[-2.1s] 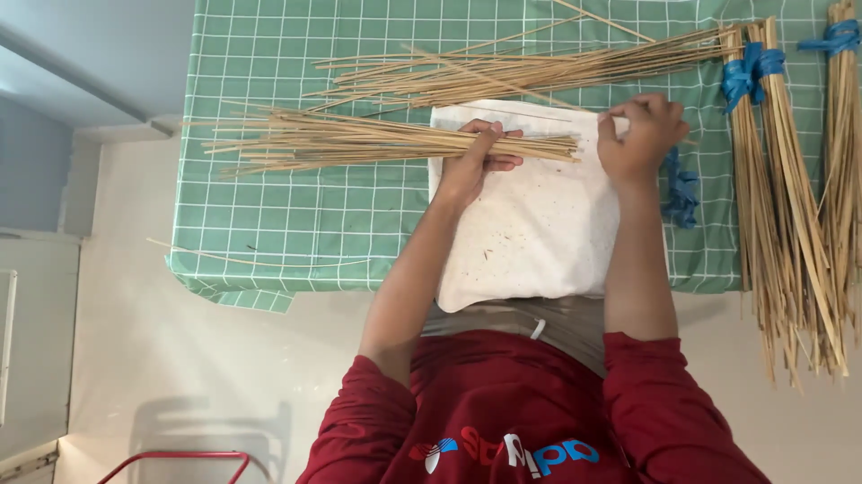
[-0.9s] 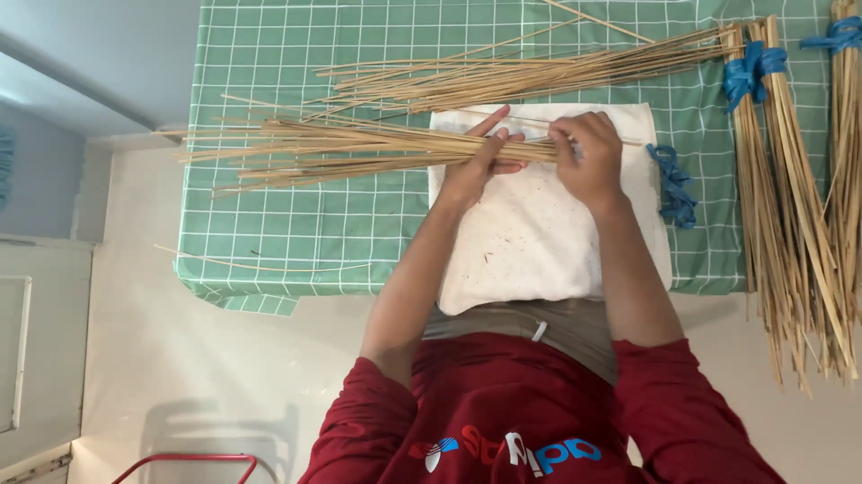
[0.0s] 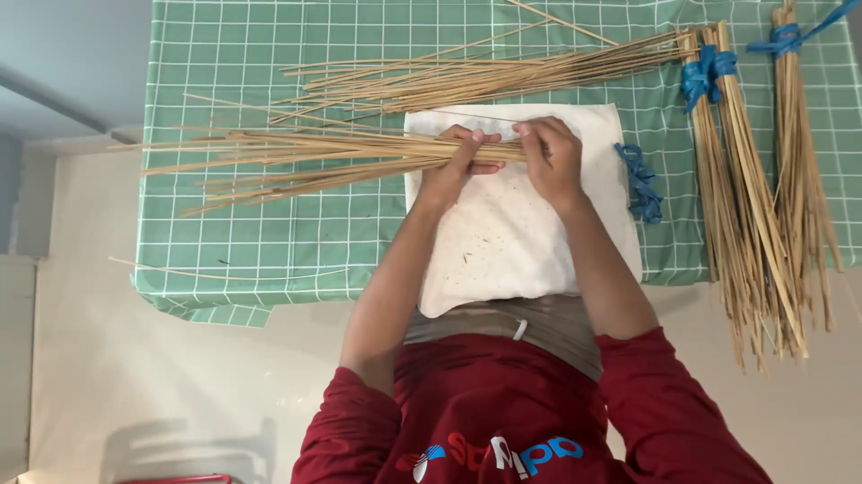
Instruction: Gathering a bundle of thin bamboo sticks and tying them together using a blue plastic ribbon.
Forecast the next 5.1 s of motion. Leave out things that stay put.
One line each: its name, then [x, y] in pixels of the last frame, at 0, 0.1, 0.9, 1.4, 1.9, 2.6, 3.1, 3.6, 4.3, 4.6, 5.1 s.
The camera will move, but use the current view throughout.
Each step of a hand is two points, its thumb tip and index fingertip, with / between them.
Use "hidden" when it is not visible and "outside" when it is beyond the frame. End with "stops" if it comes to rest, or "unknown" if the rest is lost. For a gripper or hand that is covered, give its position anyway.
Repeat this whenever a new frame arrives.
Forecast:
small bunch of bamboo sticks: hidden hidden hidden hidden hidden hidden hidden hidden [509, 73] [527, 75] [596, 55]
left hand: [481, 130]/[481, 144] [481, 130]/[481, 145] [495, 142]/[492, 142] [491, 144]/[487, 143] [474, 143]/[480, 122] [481, 132]/[477, 160] [493, 139]/[509, 132] [481, 142]/[493, 150] [468, 139]/[492, 145] stops
right hand: [525, 124]/[512, 129] [524, 125]/[522, 147] [527, 122]/[538, 164] [508, 155]/[500, 115] [496, 146]/[517, 160] [497, 154]/[504, 151] [526, 134]/[521, 152] [497, 150]/[506, 150] [543, 81]/[533, 70] [564, 53]/[547, 60] [591, 54]/[566, 46]

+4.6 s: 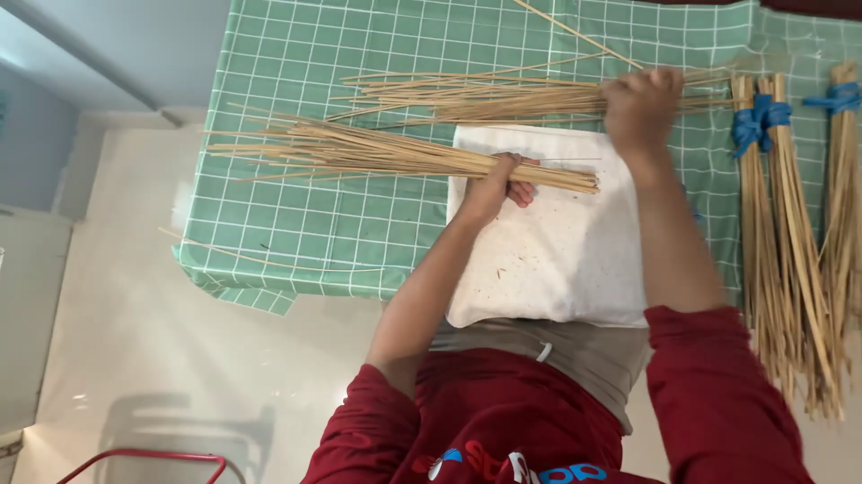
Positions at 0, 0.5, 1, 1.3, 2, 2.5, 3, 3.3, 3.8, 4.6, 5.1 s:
bundle of thin bamboo sticks: [408, 157] [409, 158] [409, 163] [408, 159] [414, 153] [421, 154] [424, 150] [428, 149] [426, 150] [435, 150] [433, 161]
small bunch of bamboo sticks: [579, 102] [653, 91] [601, 127] [526, 145] [499, 152] [474, 143] [509, 158] [505, 153] [449, 144] hidden hidden
left hand: [515, 155]/[538, 164] [516, 154]/[538, 161] [517, 156]/[541, 160] [518, 160]/[531, 154] [520, 144]/[529, 139] [500, 141]/[519, 143] [503, 149]/[521, 153] [511, 150]/[525, 152] [512, 152]/[526, 152] [511, 151]/[525, 150] [519, 152]/[532, 154]
right hand: [619, 86]/[601, 90] [648, 90]/[623, 79] [595, 122]/[576, 116] [542, 148]/[537, 145] [534, 150]/[531, 153] [654, 134]/[675, 113] [752, 172]/[730, 174] [735, 170]/[725, 175] [659, 153]/[641, 155] [662, 195]/[619, 162] [617, 141]/[593, 159]

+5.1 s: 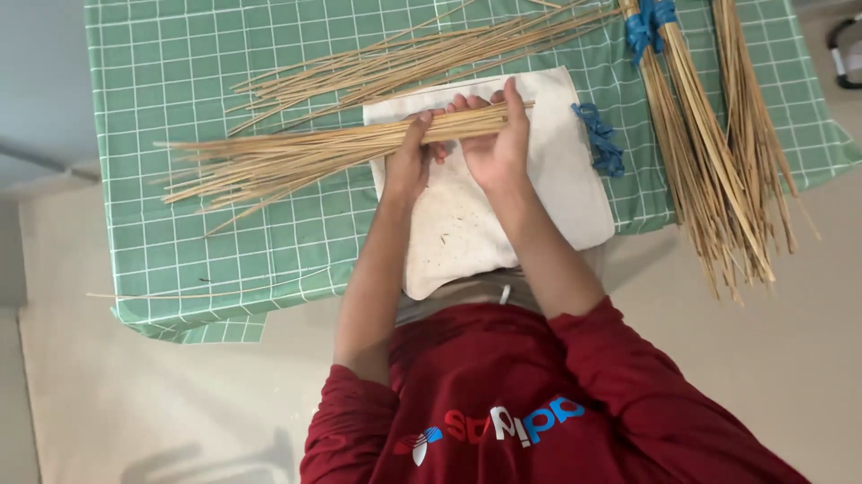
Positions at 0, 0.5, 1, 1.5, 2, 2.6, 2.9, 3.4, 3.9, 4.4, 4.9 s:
bundle of thin bamboo sticks: [343, 147] [323, 152] [315, 153] [320, 154] [325, 153] [328, 149] [342, 147] stops
left hand: [428, 114]/[443, 113] [397, 116]/[420, 125] [413, 111]/[419, 146] [409, 110]/[414, 144] [409, 107]/[415, 142] [412, 105]/[417, 140] [395, 103]/[414, 137] [382, 106]/[408, 135] [388, 104]/[410, 133] stops
right hand: [511, 78]/[495, 102] [502, 87]/[498, 117] [500, 94]/[500, 122] [494, 96]/[494, 122] [492, 95]/[495, 120] [494, 97]/[498, 120] [516, 82]/[495, 101] [542, 86]/[496, 96] [533, 87]/[497, 95] [526, 86]/[493, 96] [524, 88]/[494, 96]

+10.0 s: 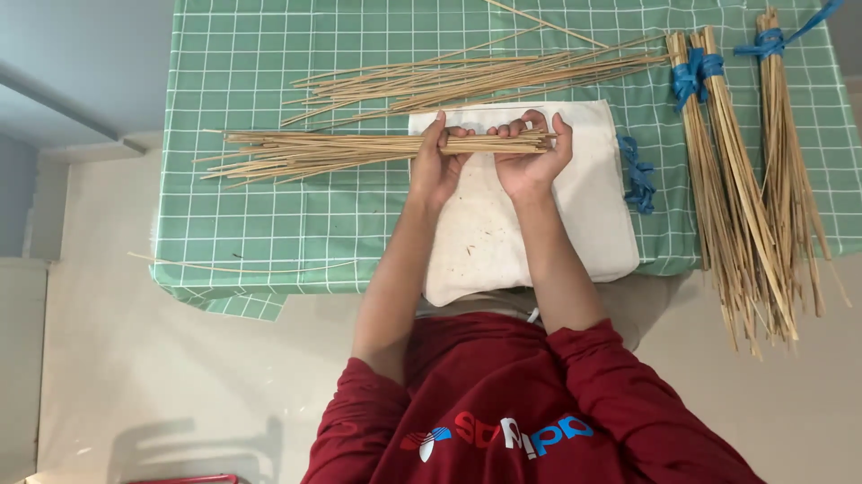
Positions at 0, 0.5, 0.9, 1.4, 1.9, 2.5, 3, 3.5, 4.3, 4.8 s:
bundle of thin bamboo sticks: [379, 148] [379, 147] [368, 148] [364, 142] [354, 142] stops
left hand: [440, 113]/[442, 145] [440, 114]/[442, 146] [417, 117]/[444, 146] [404, 120]/[433, 146] [401, 119]/[429, 146] [403, 118]/[431, 146] stops
right hand: [557, 114]/[529, 118] [559, 113]/[531, 116] [563, 105]/[534, 124] [572, 102]/[535, 98] [537, 107]/[510, 120] stops

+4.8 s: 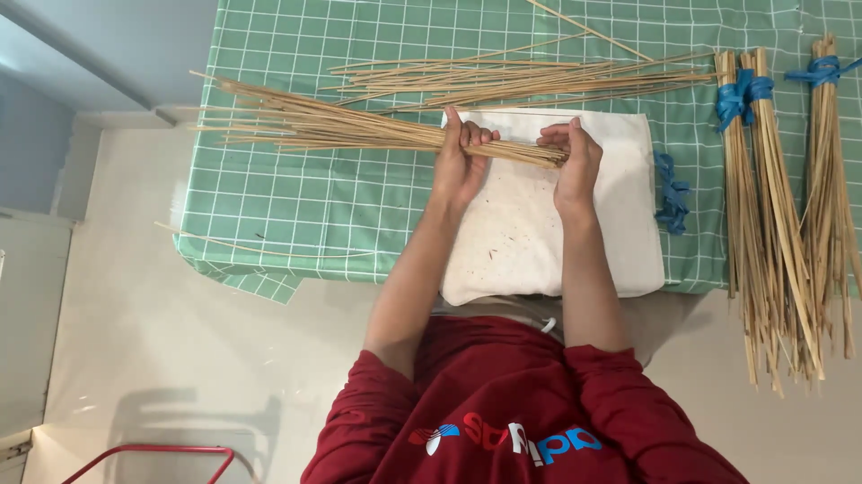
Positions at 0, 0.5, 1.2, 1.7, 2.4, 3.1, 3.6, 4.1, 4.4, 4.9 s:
bundle of thin bamboo sticks: [385, 133] [386, 133] [387, 133] [391, 134] [374, 125] [398, 166] [471, 126] [478, 146] stops
left hand: [444, 112]/[463, 146] [443, 113]/[462, 147] [452, 117]/[466, 155] [474, 119]/[475, 152] [445, 117]/[464, 154] [491, 212]/[478, 158] [384, 347]/[370, 362] [363, 406]/[355, 413] [376, 365]/[370, 369] [392, 308]/[389, 311]
right hand: [576, 117]/[545, 131] [576, 118]/[544, 132] [535, 130]/[530, 157] [545, 134]/[541, 162] [561, 130]/[547, 136] [522, 163]/[531, 161] [584, 162]/[600, 190] stops

